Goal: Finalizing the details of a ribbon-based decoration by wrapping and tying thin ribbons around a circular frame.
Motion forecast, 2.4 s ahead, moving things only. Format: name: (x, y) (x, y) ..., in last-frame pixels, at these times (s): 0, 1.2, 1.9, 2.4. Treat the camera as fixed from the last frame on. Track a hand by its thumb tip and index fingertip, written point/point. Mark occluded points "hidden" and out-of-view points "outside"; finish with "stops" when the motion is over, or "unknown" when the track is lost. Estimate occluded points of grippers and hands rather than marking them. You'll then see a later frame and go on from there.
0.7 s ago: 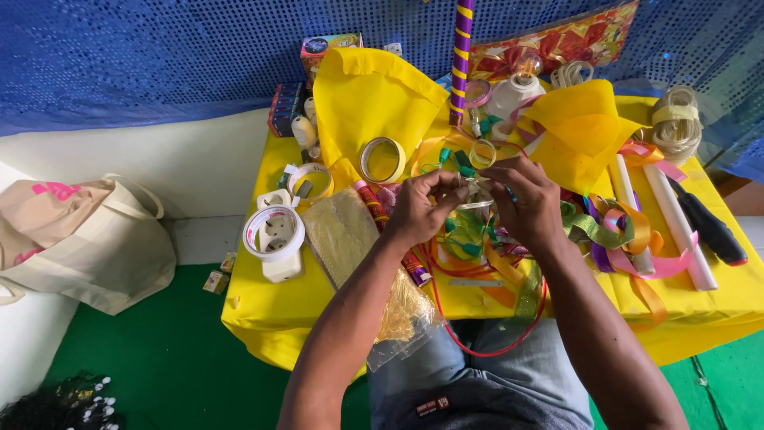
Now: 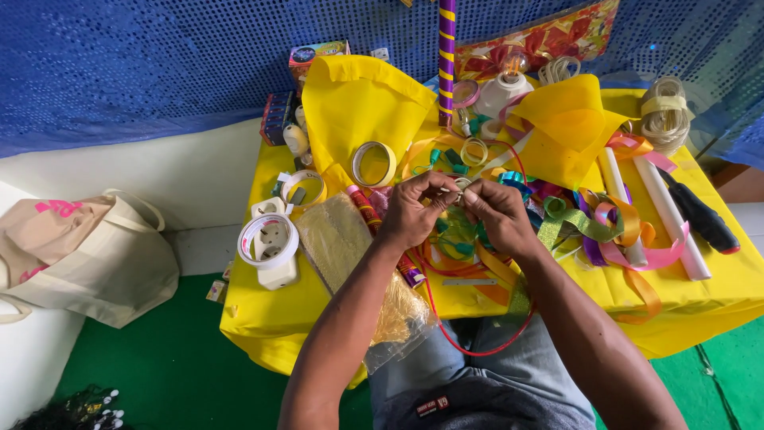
right hand: (466, 192)/(462, 213) (476, 180)/(475, 176) (467, 188)/(473, 184) (476, 186)/(482, 193)

